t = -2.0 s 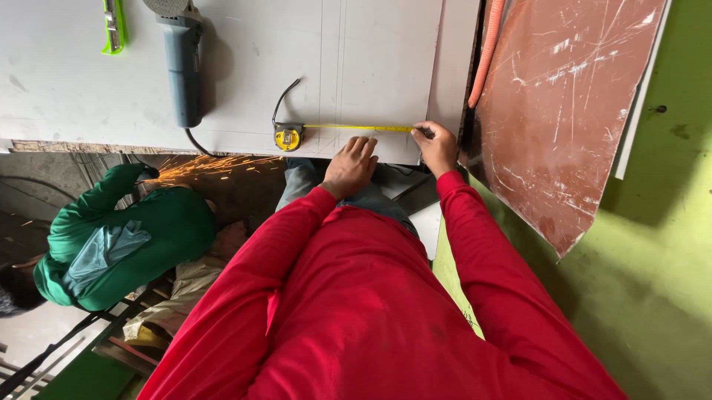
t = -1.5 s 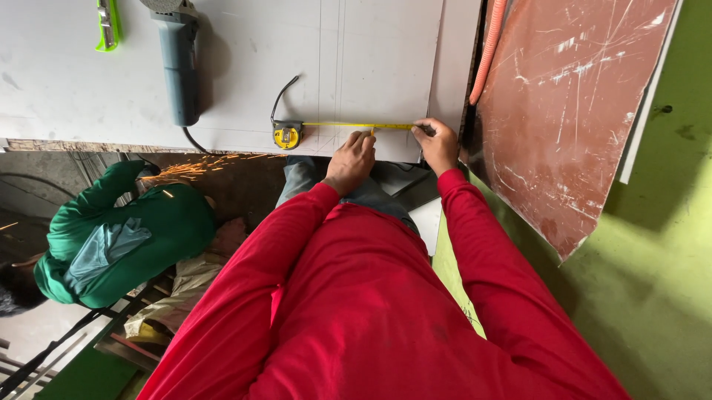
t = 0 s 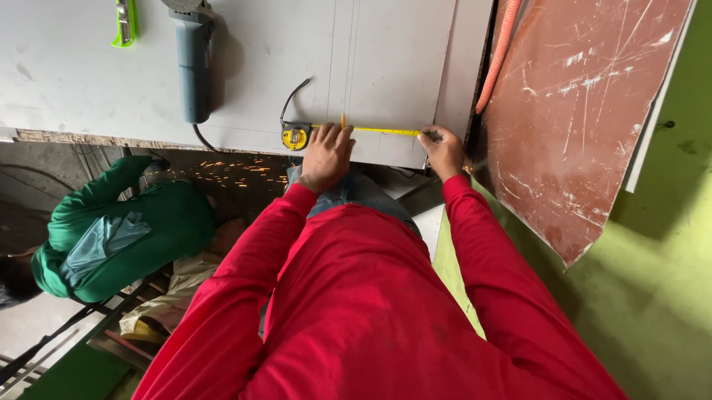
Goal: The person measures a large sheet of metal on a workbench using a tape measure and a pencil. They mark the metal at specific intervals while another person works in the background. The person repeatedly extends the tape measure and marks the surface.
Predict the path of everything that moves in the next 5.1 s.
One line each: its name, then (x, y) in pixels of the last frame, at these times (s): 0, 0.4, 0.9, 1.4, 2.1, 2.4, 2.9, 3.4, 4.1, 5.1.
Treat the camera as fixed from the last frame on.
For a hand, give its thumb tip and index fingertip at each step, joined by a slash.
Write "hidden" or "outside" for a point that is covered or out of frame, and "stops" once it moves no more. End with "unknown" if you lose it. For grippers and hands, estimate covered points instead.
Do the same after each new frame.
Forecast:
orange pencil: (343, 122) (347, 114) (366, 137) (366, 138) (352, 132) (345, 129) stops
left hand: (354, 139)/(352, 128) (354, 129)/(352, 128) (372, 154)/(370, 139) (367, 151)/(370, 142) (364, 162)/(364, 148) (357, 146)/(355, 134) (356, 140)/(354, 131) (344, 138)/(355, 126) stops
right hand: (419, 135)/(421, 130) (421, 134)/(422, 129) (419, 136)/(422, 130) (420, 135)/(423, 130) (420, 135)/(422, 129) (420, 136)/(423, 130) (424, 134)/(440, 130) stops

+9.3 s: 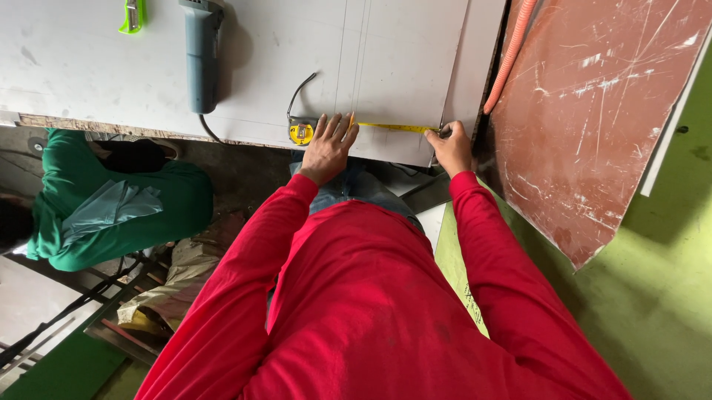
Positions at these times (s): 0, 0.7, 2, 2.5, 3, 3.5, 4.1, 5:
orange pencil: (352, 120) (369, 135) stops
left hand: (344, 142)/(357, 127) (382, 155)/(375, 134) (365, 151)/(373, 133) stops

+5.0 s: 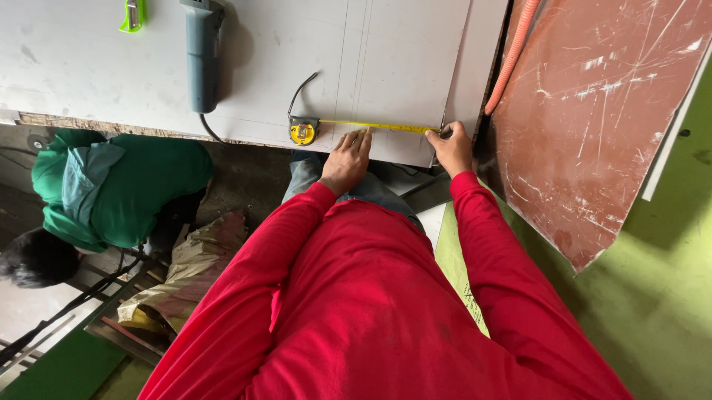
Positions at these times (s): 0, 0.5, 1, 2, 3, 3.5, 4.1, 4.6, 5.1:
yellow tape measure: (303, 131) (303, 131) (304, 128) (303, 122) (316, 138) (321, 139) (319, 113) stops
orange pencil: (367, 131) (368, 131) (346, 122) (302, 102) (313, 119) (315, 122) (314, 94) stops
left hand: (365, 149)/(371, 131) (365, 148)/(373, 130) (359, 178)/(356, 183) (321, 133)/(313, 109) (327, 132)/(330, 128) (333, 144)/(333, 131) (324, 135)/(317, 95) stops
right hand: (432, 131)/(445, 131) (431, 131)/(445, 131) (429, 130)/(443, 130) (429, 124)/(443, 130) (424, 130)/(430, 131) (371, 159)/(380, 136) (364, 157)/(368, 122) (362, 148)/(364, 114) (363, 148)/(361, 110)

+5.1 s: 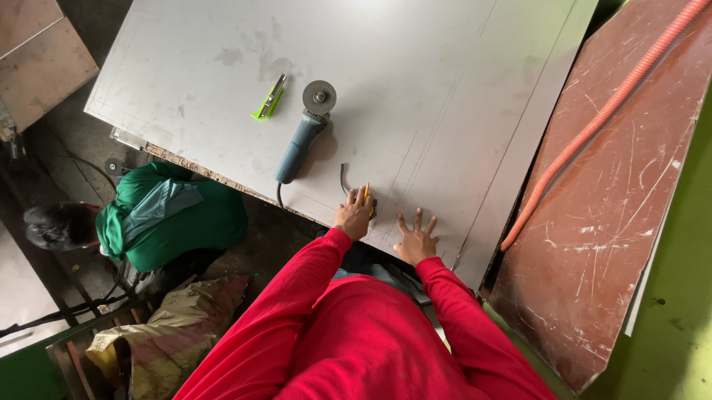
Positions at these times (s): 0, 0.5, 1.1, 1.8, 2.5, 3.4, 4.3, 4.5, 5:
yellow tape measure: (366, 207) (366, 207) (366, 206) (348, 197) (324, 190) (288, 187) (278, 205) (270, 198) (217, 153)
orange pencil: (366, 191) (365, 191) (366, 192) (340, 182) (309, 178) (255, 159) (212, 222) (189, 207) (173, 124)
left hand: (363, 226)/(369, 197) (366, 226)/(369, 196) (364, 223)/(368, 200) (350, 216)/(349, 191) (317, 187)/(328, 174) (265, 149)/(275, 150) (212, 217)/(216, 222) (193, 201)/(198, 204) (178, 118)/(182, 125)
right hand: (395, 245)/(401, 215) (395, 245)/(400, 213) (395, 242)/(400, 208) (358, 192)/(371, 196) (318, 187)/(327, 185) (284, 176)/(287, 168) (266, 193)/(268, 188) (258, 184)/(265, 178) (202, 149)/(223, 142)

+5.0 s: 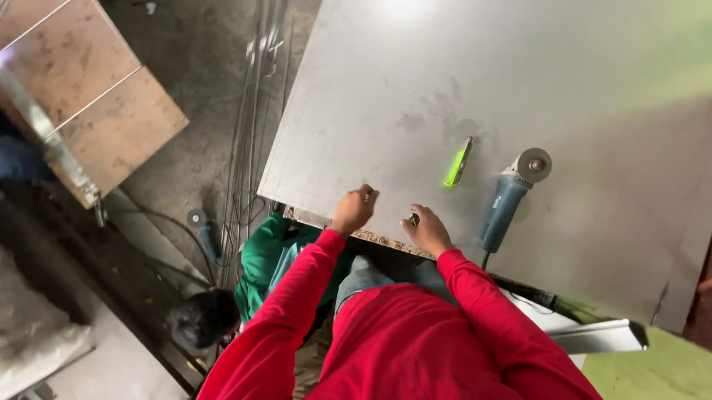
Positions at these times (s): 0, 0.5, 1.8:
yellow tape measure: (414, 221) (425, 227) (323, 169)
orange pencil: (367, 197) (338, 177) (300, 148)
left hand: (378, 191)/(372, 196) (353, 195)/(347, 181) (302, 169)/(303, 155)
right hand: (403, 220)/(412, 208) (411, 228)/(422, 202) (312, 168)/(328, 144)

